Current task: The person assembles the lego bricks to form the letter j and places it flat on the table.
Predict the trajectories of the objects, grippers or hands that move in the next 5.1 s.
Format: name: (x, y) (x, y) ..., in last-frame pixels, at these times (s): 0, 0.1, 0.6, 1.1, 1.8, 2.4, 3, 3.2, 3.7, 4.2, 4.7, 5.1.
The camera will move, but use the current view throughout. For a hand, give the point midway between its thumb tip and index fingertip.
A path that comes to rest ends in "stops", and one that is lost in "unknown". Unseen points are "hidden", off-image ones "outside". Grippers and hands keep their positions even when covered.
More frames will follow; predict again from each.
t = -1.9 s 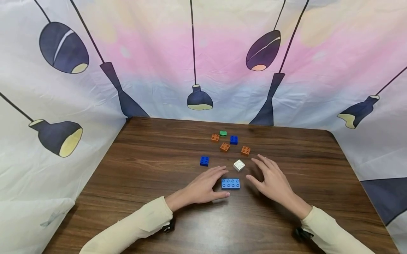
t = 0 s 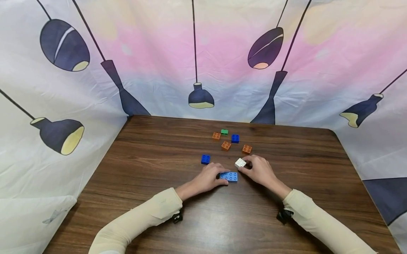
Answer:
right hand: (236, 165) (236, 165) (238, 164) (237, 162) (235, 167) (232, 171) (231, 170) (231, 170) (231, 171) (231, 171) (228, 172) (227, 173)

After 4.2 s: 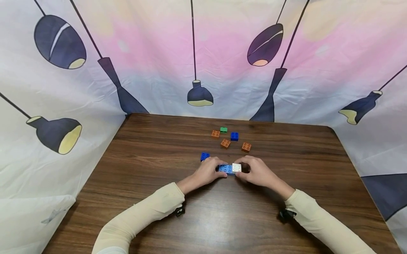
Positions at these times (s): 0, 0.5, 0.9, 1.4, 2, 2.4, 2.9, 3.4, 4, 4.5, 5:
dark blue square lego brick: (205, 157) (205, 157) (205, 157) (205, 157) (205, 157) (205, 157) (205, 157) (205, 157) (212, 159) (217, 163) (218, 166)
left hand: (223, 170) (223, 170) (223, 170) (221, 171) (205, 159) (202, 157) (204, 159) (203, 159) (210, 160) (215, 165) (216, 169)

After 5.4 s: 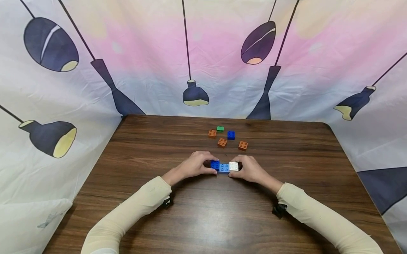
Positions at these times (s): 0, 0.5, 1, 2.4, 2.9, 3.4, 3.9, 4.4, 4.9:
left hand: (214, 167) (214, 167) (214, 168) (225, 169) stops
right hand: (224, 171) (224, 171) (224, 171) (239, 147) (239, 145) (239, 146) (239, 146) (237, 146) (235, 148)

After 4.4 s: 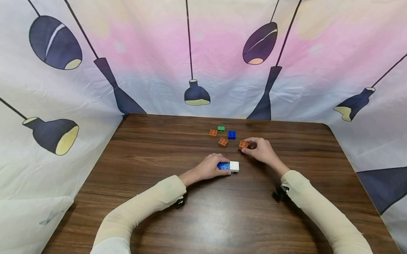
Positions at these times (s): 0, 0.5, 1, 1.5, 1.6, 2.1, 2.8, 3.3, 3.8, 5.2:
orange square lego brick: (244, 145) (242, 147) (239, 153) (237, 160) (236, 161) (236, 163) stops
right hand: (238, 145) (236, 147) (233, 154) (230, 161) (230, 161) (229, 164) (229, 164) (229, 165) (229, 165) (230, 135)

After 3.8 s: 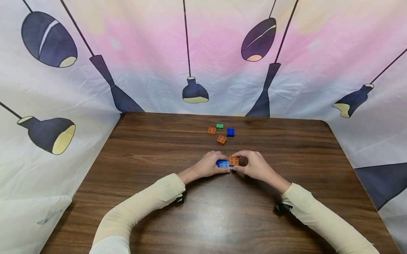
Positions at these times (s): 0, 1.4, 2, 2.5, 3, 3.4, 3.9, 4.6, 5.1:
dark blue square lego brick: (230, 133) (230, 133) (231, 133) (231, 133) (233, 133) (234, 136) (234, 140) (232, 147) (234, 153)
right hand: (228, 163) (228, 133) (225, 132) (225, 133) (228, 133) (228, 136) (228, 139) (227, 147) (227, 153)

